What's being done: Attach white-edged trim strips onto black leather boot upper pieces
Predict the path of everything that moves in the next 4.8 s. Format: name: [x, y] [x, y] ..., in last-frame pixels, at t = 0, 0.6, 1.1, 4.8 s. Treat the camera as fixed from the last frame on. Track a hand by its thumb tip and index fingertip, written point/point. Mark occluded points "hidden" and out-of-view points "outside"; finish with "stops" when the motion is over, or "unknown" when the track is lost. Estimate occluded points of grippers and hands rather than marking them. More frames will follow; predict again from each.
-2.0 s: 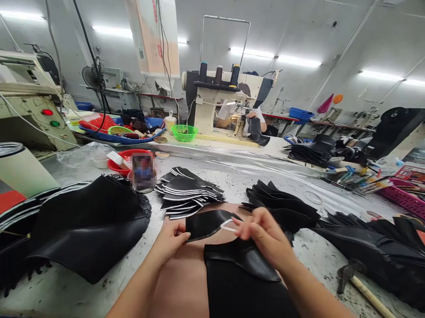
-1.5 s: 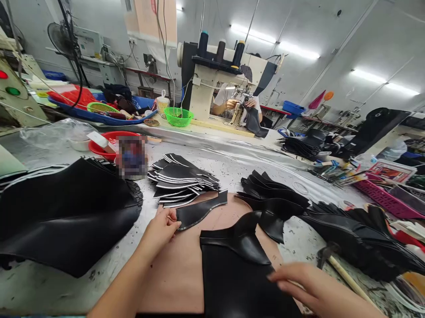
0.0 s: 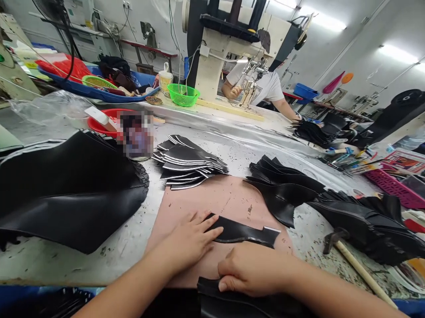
white-edged black trim strip: [240, 231] [236, 227] [236, 227] [235, 223]
seamed black leather boot upper: [242, 302] [251, 296] [241, 280] [258, 250]
left hand: [210, 240]/[220, 228] [201, 291]/[219, 279] [197, 281]/[211, 264] unknown
right hand: [223, 288]/[232, 287] [230, 272]/[232, 268] [221, 258]/[225, 260] [259, 231]/[268, 233]

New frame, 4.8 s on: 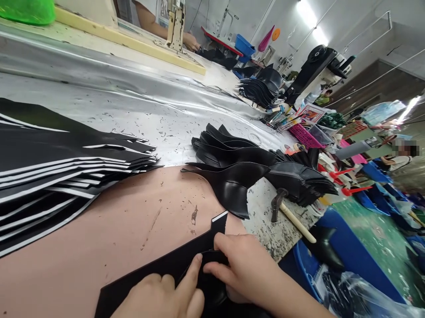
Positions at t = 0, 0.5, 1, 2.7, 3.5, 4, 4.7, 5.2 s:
white-edged black trim strip: [169, 267] [175, 255] [173, 249] [155, 54] stops
seamed black leather boot upper: [209, 292] [210, 286] [209, 303] [184, 81] stops
curved black leather panel: hidden hidden hidden [239, 216] [239, 216] [239, 216] [239, 216] [233, 204]
right hand: [208, 264]/[220, 261] [230, 245]/[230, 252] [225, 237]/[236, 233] unknown

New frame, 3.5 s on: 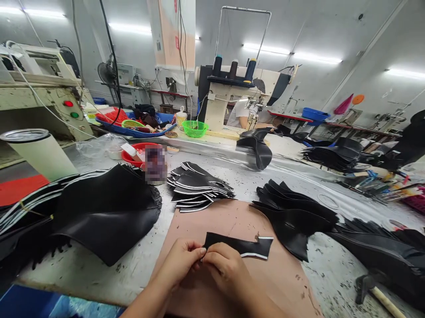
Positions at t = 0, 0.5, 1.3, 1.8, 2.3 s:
curved black leather panel: [291, 225] [291, 225] [291, 225] [287, 215] [236, 285]
left hand: [209, 248]/[203, 257] [209, 248]/[203, 255] [213, 249]/[203, 257] [194, 262]/[193, 260] [190, 309]/[204, 307]
right hand: [207, 257]/[200, 265] [210, 261]/[210, 267] outside/[315, 307] [275, 218]/[269, 219] [219, 285]/[219, 292]

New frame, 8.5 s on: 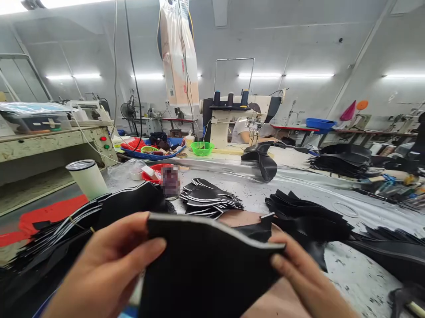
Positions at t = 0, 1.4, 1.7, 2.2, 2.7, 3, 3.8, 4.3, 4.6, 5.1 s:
white-edged black trim strip: [252, 229] [252, 229] [252, 229] [252, 229] [252, 229] [235, 220] [238, 219] [232, 221] [236, 234] [233, 235]
curved black leather panel: [256, 238] [256, 238] [256, 238] [256, 238] [256, 238] [245, 232] [248, 231] [238, 238] [244, 248] [244, 249]
large white-edged black leather boot upper: [206, 265] outside outside [272, 317] [257, 316] [263, 316] [259, 297] [270, 303] stops
left hand: [175, 248]/[165, 225] [240, 297]/[246, 301] [228, 287]/[227, 296] [215, 290]/[219, 284] [222, 314]/[227, 285] outside/[230, 284] outside/[231, 275] outside/[230, 283] outside/[230, 285] outside/[230, 285]
right hand: [265, 248]/[253, 244] [241, 292]/[237, 296] [268, 288]/[266, 300] outside [246, 264]/[245, 267] [241, 250]/[239, 254] [242, 238]/[246, 240] [234, 238]/[227, 223] [232, 243]/[228, 234] [224, 250]/[219, 247]

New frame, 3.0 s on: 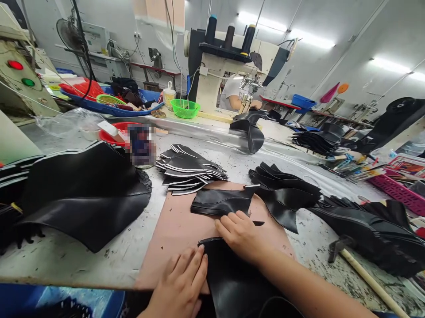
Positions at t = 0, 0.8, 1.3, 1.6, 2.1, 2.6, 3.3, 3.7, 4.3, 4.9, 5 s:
white-edged black trim strip: [221, 197] [224, 196] [217, 199] [220, 211] [217, 214] [216, 214] [216, 214] [216, 214] [223, 203] [229, 201] [229, 200]
curved black leather panel: [229, 208] [233, 207] [221, 215] [226, 224] [227, 226] [226, 226] [226, 226] [227, 226] [236, 225] [240, 224] [240, 223]
large white-edged black leather boot upper: [238, 283] [238, 270] [245, 270] [245, 271] [246, 273] [247, 272] [247, 273] [247, 273] [252, 274] [256, 279] [256, 278]
left hand: [206, 298]/[208, 257] [208, 293]/[211, 254] [201, 291]/[208, 256] [199, 290]/[207, 259] [197, 291]/[207, 258] [208, 298]/[211, 258] [209, 295]/[209, 258] [211, 290]/[210, 258] [211, 290]/[211, 257] [219, 293]/[211, 256] [220, 282]/[212, 253]
right hand: [222, 227]/[219, 230] [225, 214]/[228, 215] [215, 215]/[209, 199] [212, 218]/[209, 209] [203, 226]/[197, 222] [202, 227]/[195, 225] [203, 227]/[196, 226] [202, 225]/[198, 217] [254, 231]/[261, 232] [256, 224]/[265, 221] [255, 222]/[264, 219]

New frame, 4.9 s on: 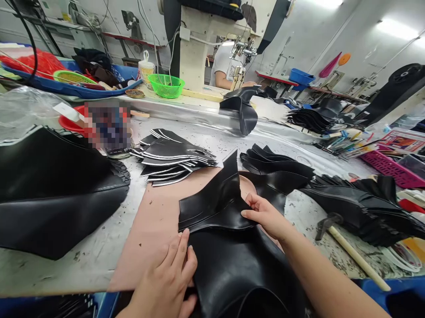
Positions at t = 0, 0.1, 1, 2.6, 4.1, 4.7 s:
white-edged black trim strip: [209, 193] [208, 193] [209, 195] [203, 194] outside [229, 84]
curved black leather panel: [224, 216] [223, 216] [226, 217] [223, 211] [275, 7] [238, 86]
large white-edged black leather boot upper: [239, 272] [238, 272] [246, 269] [253, 267] [259, 78] [243, 104]
left hand: [201, 288]/[193, 251] [201, 279]/[195, 248] [225, 269]/[213, 226] [251, 261]/[246, 219] unknown
right hand: [241, 214]/[251, 210] [240, 213]/[250, 208] [240, 211]/[247, 207] [264, 227]/[258, 214] [292, 22]/[293, 7] [172, 157]/[168, 148]

